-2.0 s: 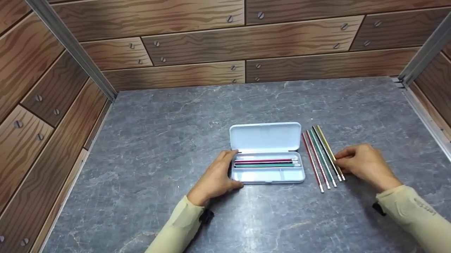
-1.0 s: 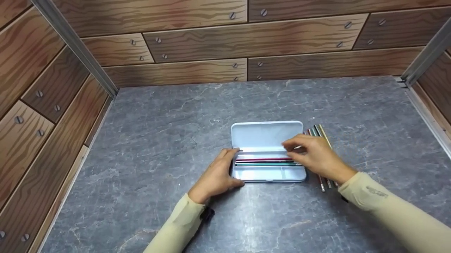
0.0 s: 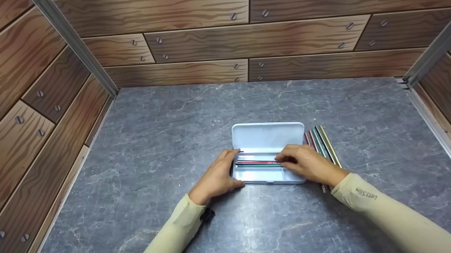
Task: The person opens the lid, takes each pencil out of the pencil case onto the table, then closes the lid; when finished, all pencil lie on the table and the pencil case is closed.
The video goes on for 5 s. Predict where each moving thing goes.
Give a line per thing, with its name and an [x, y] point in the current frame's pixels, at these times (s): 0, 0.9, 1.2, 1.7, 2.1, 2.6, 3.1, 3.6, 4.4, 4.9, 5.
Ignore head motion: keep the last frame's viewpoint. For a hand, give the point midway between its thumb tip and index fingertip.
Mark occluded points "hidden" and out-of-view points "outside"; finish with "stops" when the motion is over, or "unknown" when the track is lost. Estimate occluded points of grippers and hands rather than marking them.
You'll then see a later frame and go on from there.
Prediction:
red pencil: [268, 162] [269, 159] [274, 147] [306, 130] [330, 137] [340, 148] stops
right hand: [283, 165] [283, 162] [291, 156] [318, 146] [337, 149] [345, 157] [342, 158] [340, 150] [286, 158] [282, 163] [282, 162]

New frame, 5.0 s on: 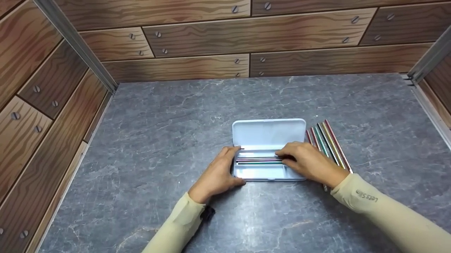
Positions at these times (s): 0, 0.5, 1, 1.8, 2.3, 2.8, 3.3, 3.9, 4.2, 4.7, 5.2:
dark striped pencil: [268, 158] [269, 159] [271, 155] [320, 132] [346, 143] [345, 147] stops
right hand: [284, 160] [284, 163] [287, 161] [328, 144] [352, 151] [351, 155] [349, 156] [336, 145] [317, 146] [291, 156] [284, 161]

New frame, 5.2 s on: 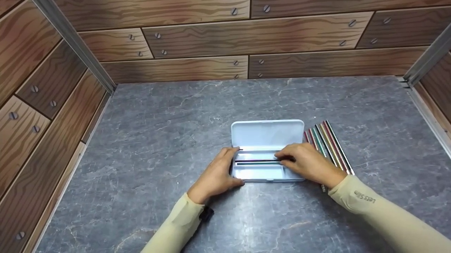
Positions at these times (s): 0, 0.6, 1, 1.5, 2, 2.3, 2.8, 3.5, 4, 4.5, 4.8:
dark striped pencil: [267, 161] [268, 163] [268, 160] [282, 152] [315, 142] [327, 142] [351, 137] [352, 146] [347, 146] stops
right hand: [282, 162] [283, 165] [284, 164] [300, 160] [329, 152] [342, 152] [362, 148] [357, 153] [352, 155] [349, 149] [330, 144]

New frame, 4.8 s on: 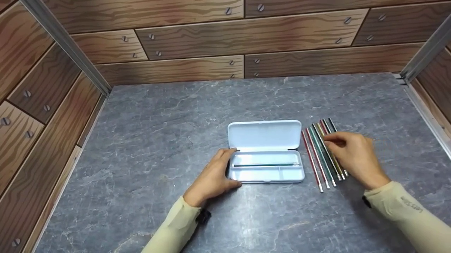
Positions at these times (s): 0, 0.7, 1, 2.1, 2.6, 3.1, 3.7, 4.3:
teal pencil: [266, 165] [266, 165] [265, 165] [266, 157] [274, 146] [316, 127] [348, 138] [347, 143]
right hand: [327, 143] [287, 156] [283, 164] [283, 163] [294, 158] [329, 143] [355, 149] [355, 152]

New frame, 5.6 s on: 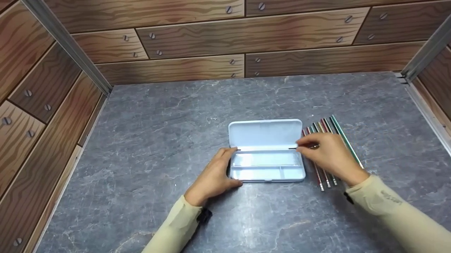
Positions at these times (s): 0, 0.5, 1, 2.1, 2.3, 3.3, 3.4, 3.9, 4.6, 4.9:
teal pencil: hidden hidden [266, 166] [270, 164] [281, 158] [360, 134] [360, 135] [360, 139] [355, 140] [353, 140]
right hand: [301, 149] [285, 165] [282, 166] [288, 168] [298, 164] [365, 144] [367, 144] [368, 146] [363, 150] [362, 150]

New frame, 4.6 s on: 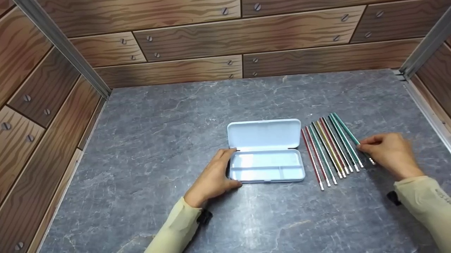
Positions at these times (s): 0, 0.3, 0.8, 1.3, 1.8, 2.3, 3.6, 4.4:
light blue pencil case: [266, 150] [266, 150] [266, 150] [266, 150] [266, 150] [267, 152] [268, 163] [270, 164]
left hand: [245, 167] [245, 167] [245, 168] [246, 167] [245, 167] [245, 168] [250, 166] [253, 162]
right hand: [363, 148] [361, 148] [360, 149] [338, 134] [305, 119] [304, 125] [307, 165] [297, 160]

